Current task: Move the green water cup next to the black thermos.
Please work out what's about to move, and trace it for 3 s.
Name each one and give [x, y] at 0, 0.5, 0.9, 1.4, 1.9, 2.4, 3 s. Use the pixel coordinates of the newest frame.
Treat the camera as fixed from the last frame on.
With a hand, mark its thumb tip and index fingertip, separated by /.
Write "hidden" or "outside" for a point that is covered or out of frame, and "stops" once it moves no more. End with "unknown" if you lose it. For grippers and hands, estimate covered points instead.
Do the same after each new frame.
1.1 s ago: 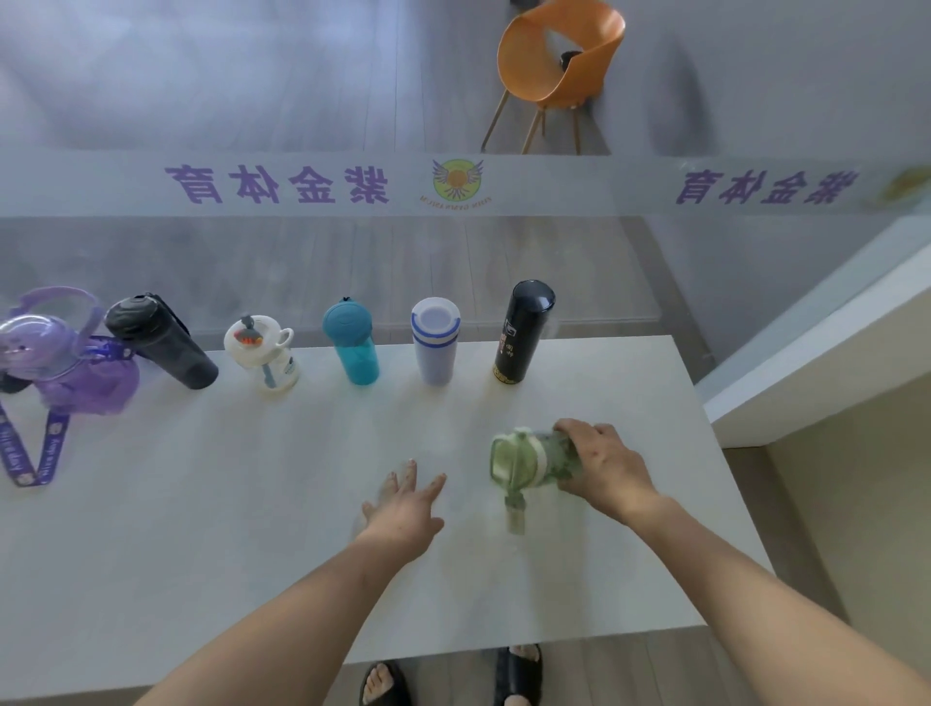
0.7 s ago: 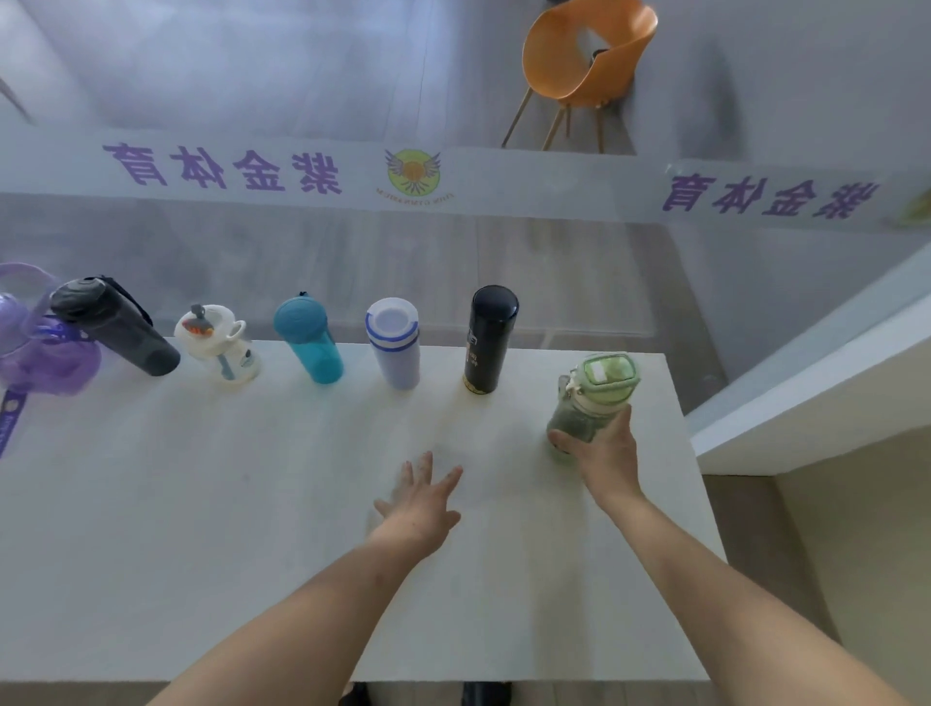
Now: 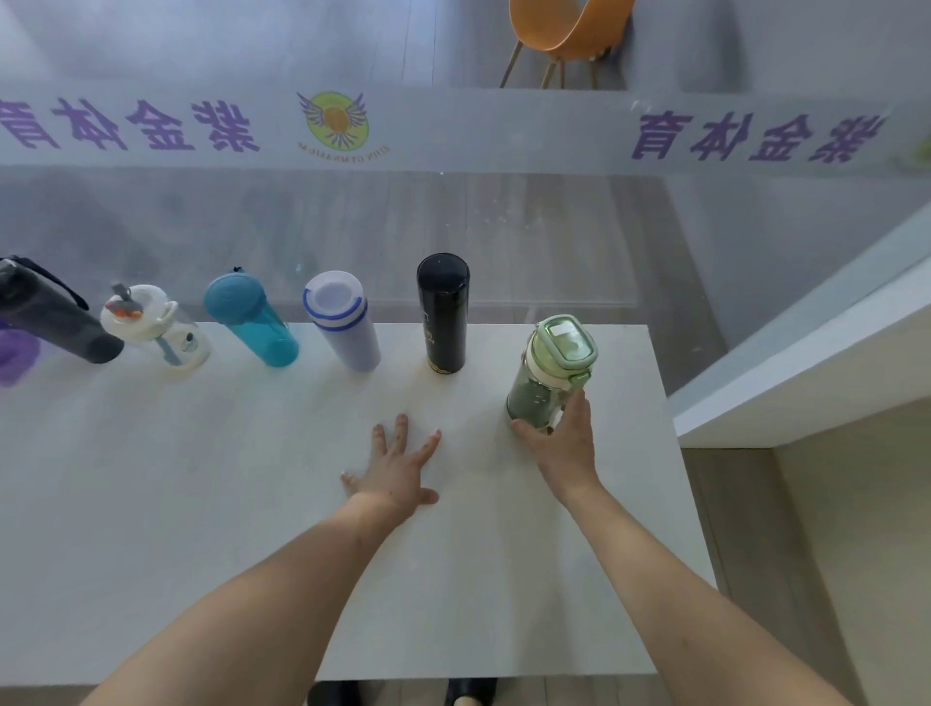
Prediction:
green water cup: [550, 374] [551, 338] [556, 312] [556, 308] [555, 314] [552, 307] [552, 306]
right hand: [514, 421]/[555, 383] [518, 386]/[562, 357] [521, 361]/[564, 332] stops

